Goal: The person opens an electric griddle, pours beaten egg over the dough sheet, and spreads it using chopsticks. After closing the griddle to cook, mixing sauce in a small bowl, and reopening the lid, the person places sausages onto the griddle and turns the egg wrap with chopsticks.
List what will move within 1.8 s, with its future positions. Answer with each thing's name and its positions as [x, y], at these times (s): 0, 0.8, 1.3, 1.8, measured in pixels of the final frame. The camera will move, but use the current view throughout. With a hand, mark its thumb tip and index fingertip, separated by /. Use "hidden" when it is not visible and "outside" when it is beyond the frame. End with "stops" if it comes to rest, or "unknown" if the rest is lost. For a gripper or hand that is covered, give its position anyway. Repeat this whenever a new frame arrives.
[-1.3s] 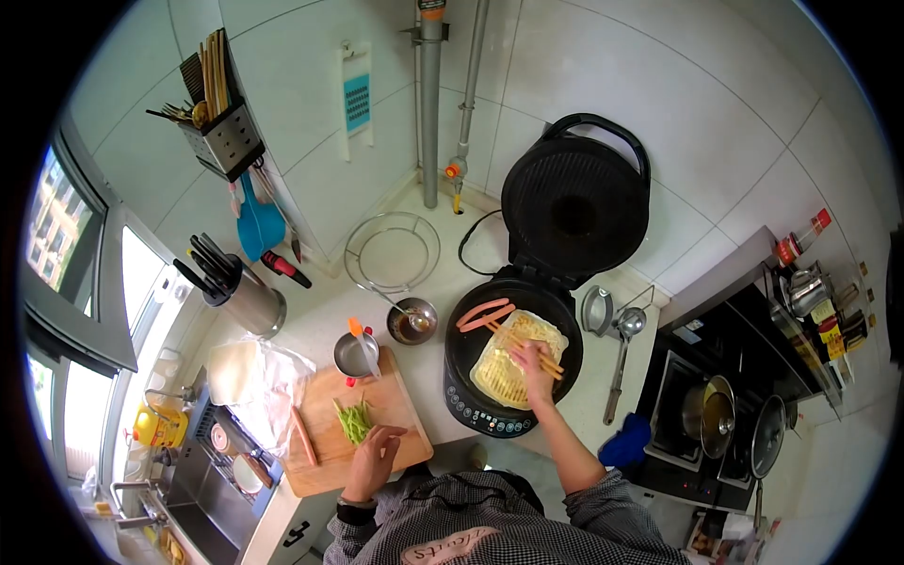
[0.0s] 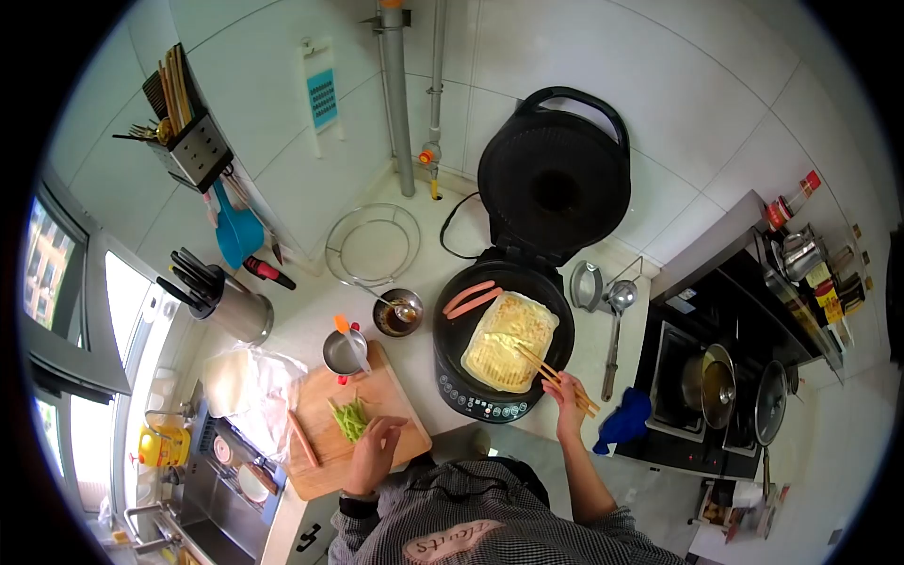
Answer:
left hand: [398, 430]/[402, 424] [419, 427]/[424, 420] [421, 425]/[426, 419] unknown
right hand: [567, 375]/[560, 372] [571, 389]/[564, 383] [569, 391]/[563, 384] [547, 380]/[541, 374]

